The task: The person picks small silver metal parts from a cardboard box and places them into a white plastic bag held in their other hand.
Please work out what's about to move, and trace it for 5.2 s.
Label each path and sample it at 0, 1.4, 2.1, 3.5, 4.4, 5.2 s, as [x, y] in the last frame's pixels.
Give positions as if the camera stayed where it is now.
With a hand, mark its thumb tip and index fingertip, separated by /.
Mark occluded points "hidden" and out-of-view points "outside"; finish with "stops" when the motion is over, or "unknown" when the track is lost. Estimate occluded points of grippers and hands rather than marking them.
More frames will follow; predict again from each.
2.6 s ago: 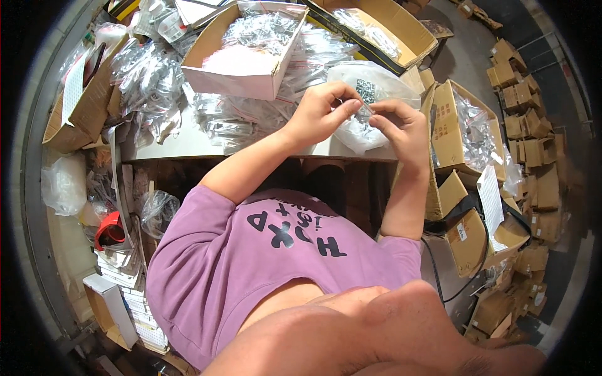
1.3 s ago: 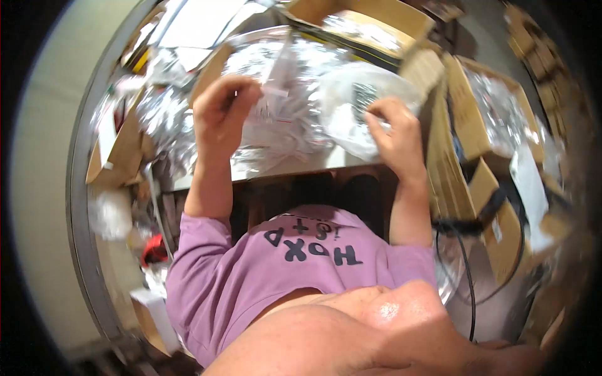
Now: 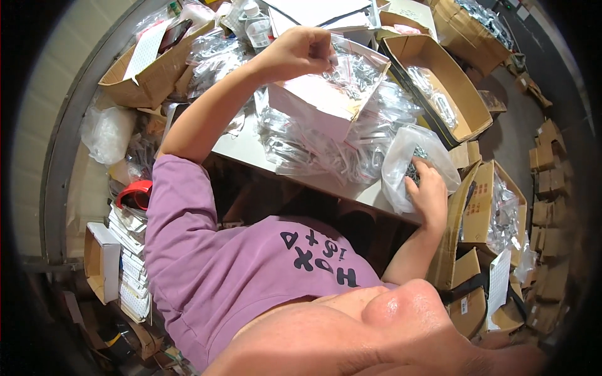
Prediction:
small clear zip bag: [330, 62] [420, 166] [420, 171] [425, 176] [428, 182] [423, 175]
bunch of small silver screws: hidden [429, 161] [432, 167] [441, 170] [428, 171] hidden
left hand: [326, 70]/[328, 64] [421, 166]/[412, 166] [423, 163]/[421, 160] [428, 179]/[419, 169] [429, 191]/[424, 179] [440, 173]/[429, 183]
right hand: [409, 179]/[415, 161] [430, 168]/[429, 159] [435, 172]/[434, 163] [446, 172]/[445, 162] [434, 171]/[429, 160] [421, 180]/[421, 169]

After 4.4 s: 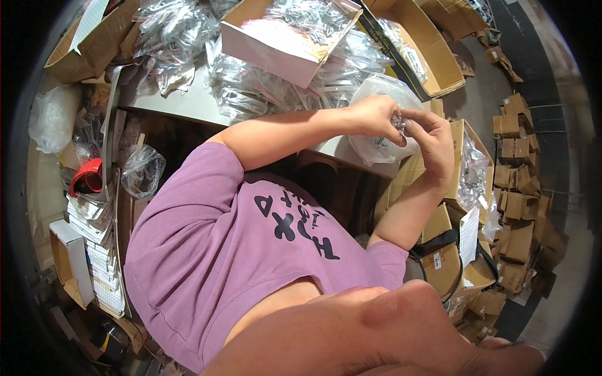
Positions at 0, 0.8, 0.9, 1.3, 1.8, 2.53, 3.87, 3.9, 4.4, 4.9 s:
small clear zip bag: [397, 134] [393, 127] [393, 125] [395, 124] [403, 114] [377, 23] hidden hidden hidden hidden
left hand: [398, 144]/[392, 131] [412, 126]/[399, 135] [412, 119]/[399, 135] [387, 131]/[390, 119] [398, 111]/[393, 109] [381, 7]/[371, 1] [182, 77]/[180, 86] [189, 73]/[188, 80] [276, 73]/[268, 74] [272, 38]/[280, 28]
right hand: [406, 124]/[400, 113] [391, 132]/[391, 120] [392, 131]/[393, 120] [406, 122]/[406, 122] [402, 118]/[404, 118] [395, 121]/[398, 120] [395, 130]/[395, 119] [396, 131]/[396, 120] [383, 123]/[386, 117] [380, 123]/[382, 115]

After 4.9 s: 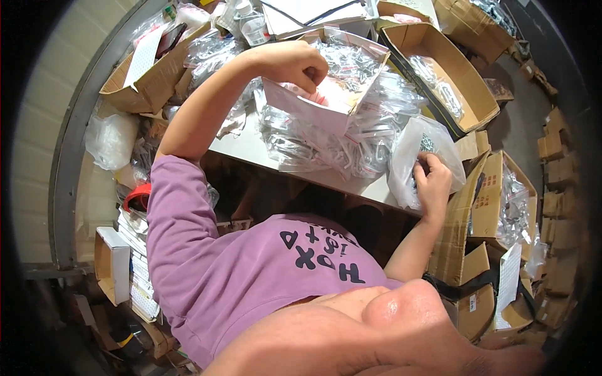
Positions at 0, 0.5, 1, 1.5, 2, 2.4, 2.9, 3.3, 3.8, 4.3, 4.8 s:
small clear zip bag: hidden [309, 62] [314, 59] [351, 194] [385, 199] [407, 196] [423, 185] [435, 175] [433, 173] [423, 175] [412, 176]
left hand: [310, 88]/[317, 78] [313, 69]/[315, 64] [315, 57]/[324, 52] [351, 178]/[360, 173] [380, 192]/[379, 188] [399, 187]/[395, 185] [423, 176]/[418, 172] [439, 186]/[428, 172] [437, 189]/[433, 176] [424, 190]/[415, 178] [418, 190]/[407, 178]
right hand: [419, 164]/[421, 156] [417, 163]/[419, 156] [420, 163]/[420, 155] [415, 170]/[414, 158] [416, 169]/[418, 163] [417, 167]/[420, 163] [440, 158]/[441, 151] [450, 163]/[450, 153] [439, 164]/[438, 154] [433, 167]/[432, 154] [428, 163]/[428, 155]

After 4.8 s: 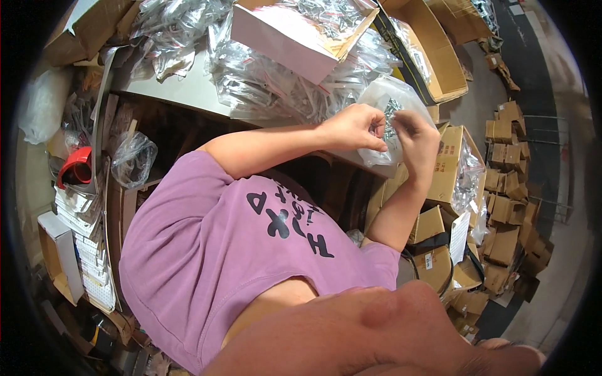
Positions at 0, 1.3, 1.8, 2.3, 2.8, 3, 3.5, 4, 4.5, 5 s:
small clear zip bag: [379, 134] [386, 149] outside hidden hidden hidden hidden hidden hidden hidden
small clear zip bag: hidden hidden hidden hidden hidden outside [340, 159] [354, 157] [390, 155] [400, 137]
left hand: [383, 150]/[373, 136] [384, 146]/[383, 136] outside [275, 15]/[268, 12] outside outside [351, 160]/[349, 155] [361, 153]/[358, 147] [396, 150]/[384, 139] [400, 143]/[394, 133]
right hand: [396, 125]/[397, 116] [382, 146]/[391, 146] [400, 120]/[405, 110] [385, 132]/[388, 118] [386, 133]/[387, 122] [385, 132]/[387, 123] [385, 129]/[388, 122] [381, 131]/[385, 123] [406, 126]/[407, 119] [420, 133]/[425, 127]

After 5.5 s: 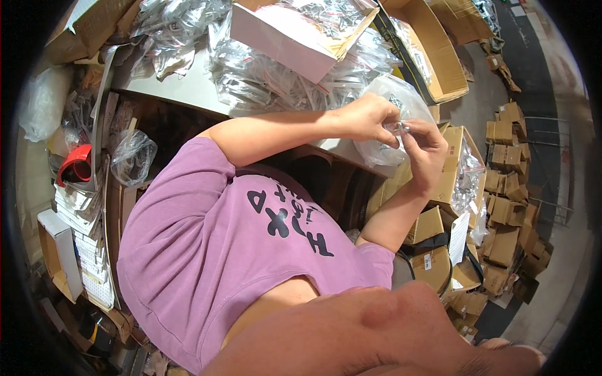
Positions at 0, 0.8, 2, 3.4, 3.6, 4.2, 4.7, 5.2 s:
small clear zip bag: [392, 130] [385, 132] [388, 115] [393, 138] [398, 140] hidden hidden hidden
small clear zip bag: hidden hidden hidden hidden hidden hidden outside [336, 9]
left hand: [392, 145]/[390, 128] [388, 143]/[389, 131] [398, 81]/[402, 111] [397, 130]/[395, 123] [403, 130]/[401, 123] [291, 12]/[294, 2] [288, 9]/[291, 8] outside
right hand: [403, 133]/[407, 126] [391, 127]/[389, 115] [400, 118]/[405, 114] [399, 134]/[405, 130] [404, 134]/[409, 134] [384, 130]/[389, 113] [385, 130]/[386, 120] [384, 127]/[386, 118]

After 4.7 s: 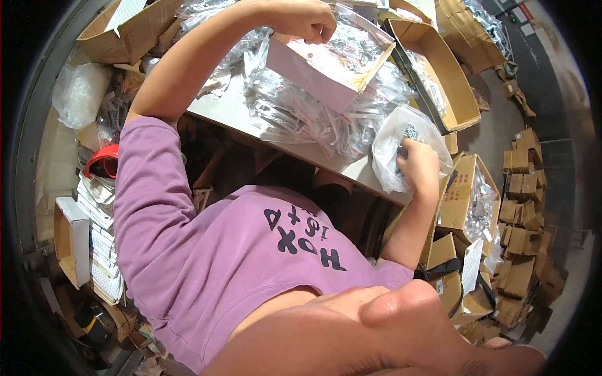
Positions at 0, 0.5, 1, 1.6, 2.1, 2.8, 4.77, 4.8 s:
small clear zip bag: [319, 31] [357, 46] [401, 165] [406, 157] [400, 159] stops
left hand: [316, 44]/[318, 43] [360, 36]/[362, 33] [404, 159]/[414, 153] [406, 164]/[405, 152] [403, 167]/[400, 153] [397, 166]/[397, 152] stops
right hand: [401, 159]/[403, 149] [401, 156]/[403, 148] [400, 153]/[403, 148] [422, 157]/[430, 149] [404, 159]/[406, 146] [412, 158]/[413, 151] stops

